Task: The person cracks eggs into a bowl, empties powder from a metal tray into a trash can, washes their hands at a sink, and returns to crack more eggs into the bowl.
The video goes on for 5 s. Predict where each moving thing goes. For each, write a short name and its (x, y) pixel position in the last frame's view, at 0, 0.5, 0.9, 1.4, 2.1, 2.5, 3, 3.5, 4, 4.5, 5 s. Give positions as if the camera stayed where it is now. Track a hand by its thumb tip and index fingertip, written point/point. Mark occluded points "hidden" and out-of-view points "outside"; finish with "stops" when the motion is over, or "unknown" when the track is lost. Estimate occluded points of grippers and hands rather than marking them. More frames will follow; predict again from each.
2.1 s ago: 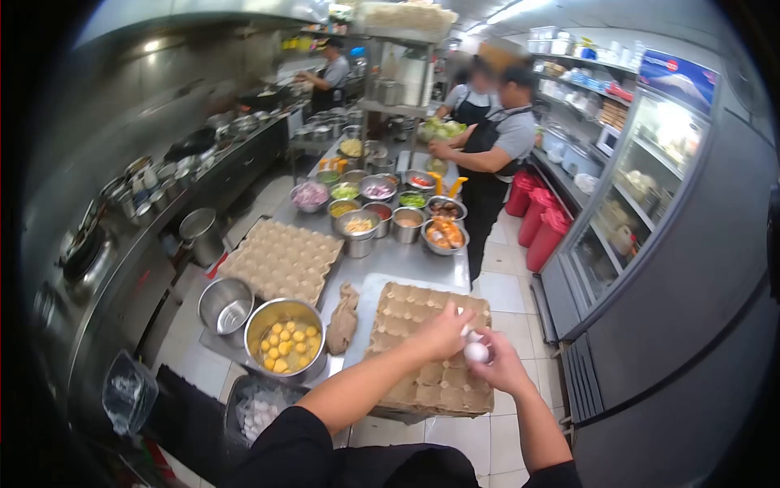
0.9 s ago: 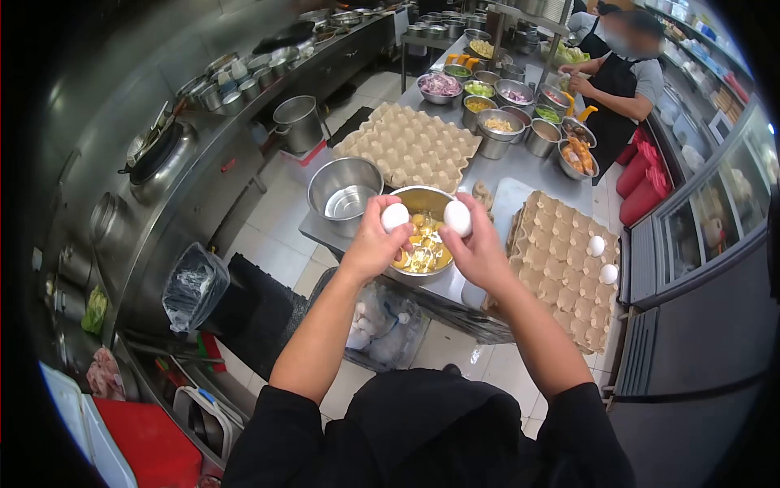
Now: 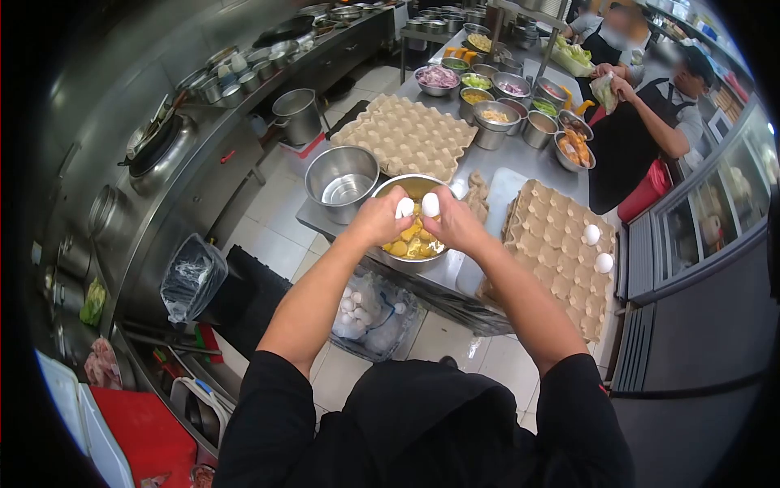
white egg: (405, 209) (376, 200) hidden hidden hidden hidden hidden hidden hidden hidden hidden
white egg: (430, 205) (401, 198) hidden hidden hidden hidden hidden hidden hidden hidden hidden
white egg: (591, 234) (591, 234) (591, 234) hidden hidden (615, 234) (411, 243) (395, 220) (404, 210) (405, 197) (325, 269)
white egg: (603, 262) (603, 262) (603, 262) (615, 255) (629, 245) (633, 290) (490, 246) (452, 218) (426, 208) (423, 187) (328, 252)
left hand: (411, 221)/(402, 202) (389, 210)/(378, 190) (350, 293)/(329, 247) (591, 244)/(602, 232) (592, 248)/(598, 234) (600, 239)/(612, 217) (411, 253)/(402, 231) (406, 227)/(397, 203) (407, 223)/(398, 204) (416, 209)/(402, 189) (347, 275)/(324, 244)
right hand: (423, 221)/(434, 192) (387, 214)/(401, 194) (380, 258)/(383, 212) (604, 276)/(605, 252) (633, 244)/(632, 236) (638, 288)/(637, 279) (481, 256)/(483, 230) (435, 231)/(445, 205) (417, 223)/(428, 197) (413, 193)/(427, 181) (331, 264)/(336, 229)

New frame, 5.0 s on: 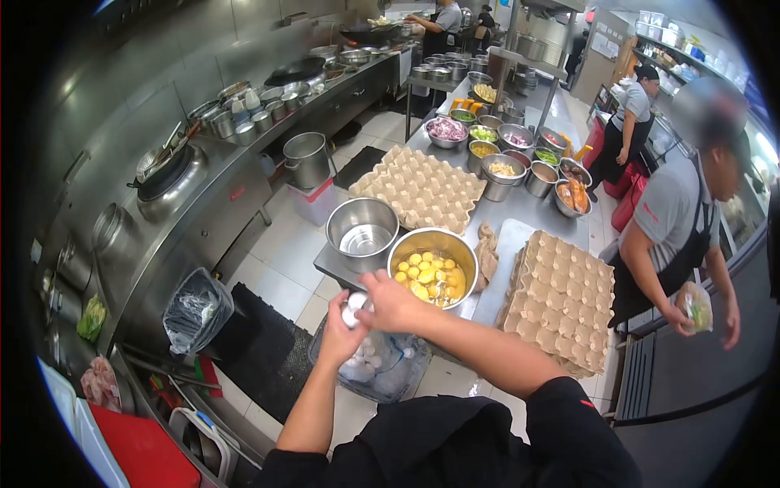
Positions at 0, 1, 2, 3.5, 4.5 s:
cardboard egg tray: (561, 299) (565, 300) (429, 182) stops
white egg: hidden hidden (531, 303) (429, 278) (398, 277)
white egg: hidden hidden (600, 342) (462, 271) (416, 272)
left hand: (372, 322)/(348, 293) (535, 330)/(528, 298) (497, 290)/(502, 264) (434, 287)/(428, 265) (406, 284)/(395, 267)
right hand: (360, 313)/(363, 280) (607, 322)/(612, 321) (572, 261)/(581, 247) (455, 282)/(461, 256) (405, 287)/(412, 272)

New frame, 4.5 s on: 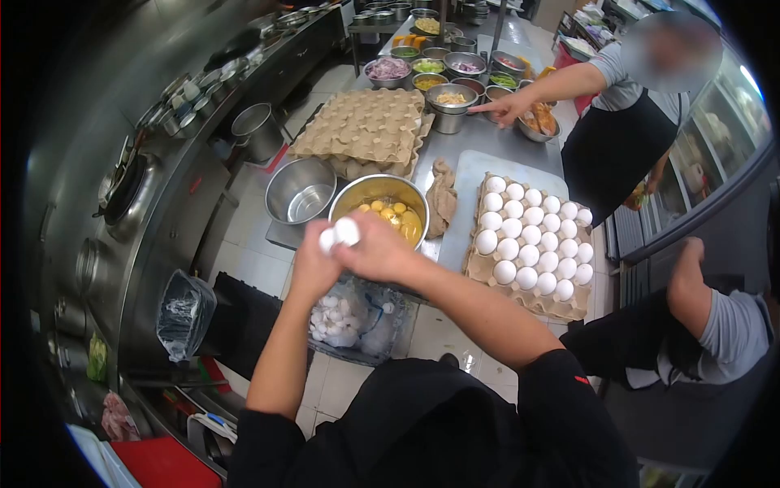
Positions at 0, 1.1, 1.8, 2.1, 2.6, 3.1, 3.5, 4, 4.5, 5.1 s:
white egg: hidden (417, 122) (461, 118) (410, 168) (338, 243) (374, 219) (396, 209) (292, 264) hidden hidden
left hand: (345, 245)/(331, 228) (395, 138)/(407, 118) (405, 151)/(413, 120) (405, 200)/(421, 157) (344, 248)/(333, 223) (380, 230)/(372, 206) (406, 221)/(390, 206) (312, 265)/(295, 251) (497, 306)/(508, 269) (511, 285)/(522, 265)
right hand: (337, 251)/(346, 231) (417, 123)/(418, 121) (459, 107)/(454, 112) (409, 192)/(400, 170) (397, 268)/(404, 243) (445, 278)/(447, 254) (565, 259)/(570, 232) (577, 277)/(585, 254) (576, 310)/(578, 286) (568, 304)/(569, 286)

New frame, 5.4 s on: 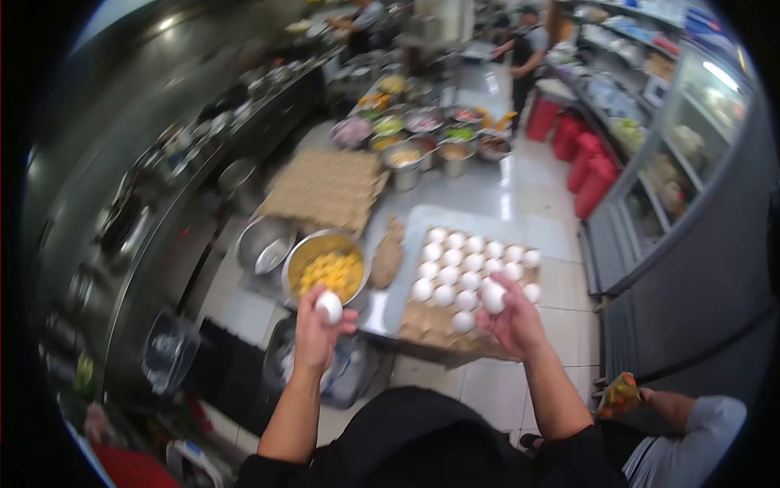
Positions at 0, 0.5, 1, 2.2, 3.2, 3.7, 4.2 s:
white egg: (328, 307) (311, 306) (322, 272) (315, 259) hidden hidden hidden
white egg: (494, 296) (348, 293) (338, 265) (334, 247) hidden hidden hidden
left hand: (328, 309)/(327, 289) (316, 314)/(304, 286) (326, 285)/(317, 264) (314, 271)/(304, 255) (384, 263)/(360, 229) (525, 109)/(503, 91) (559, 88)/(548, 79)
right hand: (503, 296)/(492, 277) (341, 306)/(344, 278) (331, 280)/(335, 255) (319, 256)/(335, 242) (605, 270)/(608, 253) (633, 254)/(634, 243) (658, 205)/(657, 203)

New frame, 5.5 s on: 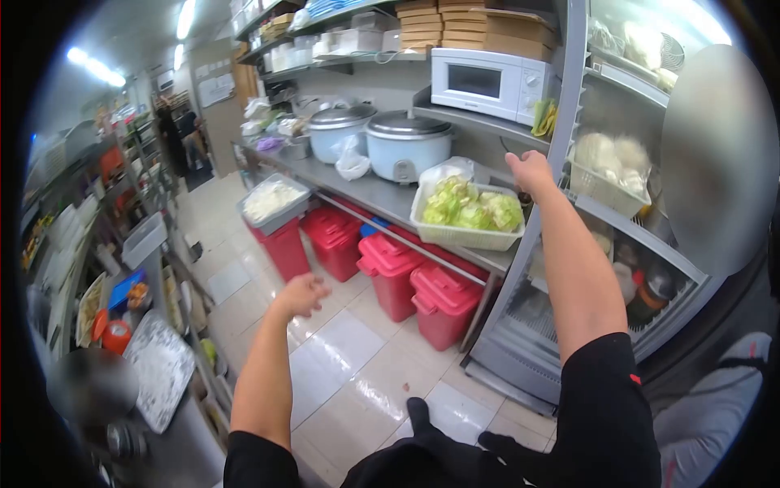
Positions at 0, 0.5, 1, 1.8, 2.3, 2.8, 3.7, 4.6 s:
metal tray with white powder: (158, 370) (158, 370) (158, 370) (170, 405) (194, 416) (194, 420) hidden hidden

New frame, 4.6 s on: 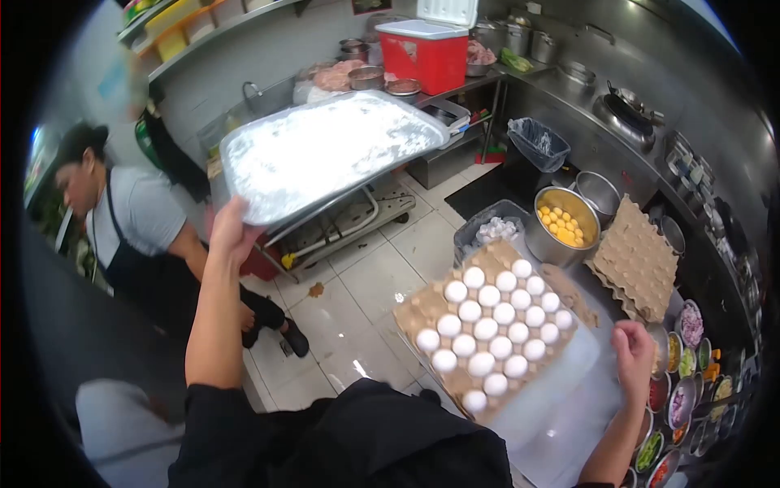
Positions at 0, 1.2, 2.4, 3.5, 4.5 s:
metal tray with white powder: (329, 152) (447, 67) (532, 98) (517, 107) (504, 110)
left hand: (245, 201)/(255, 188) (424, 93)/(432, 96) (511, 96)/(505, 100) (490, 112)/(492, 116) (461, 119)/(460, 125)
right hand: (618, 333)/(618, 331) (515, 102)/(520, 108) (540, 134)/(537, 136) (528, 140)/(532, 146) (502, 125)/(510, 128)

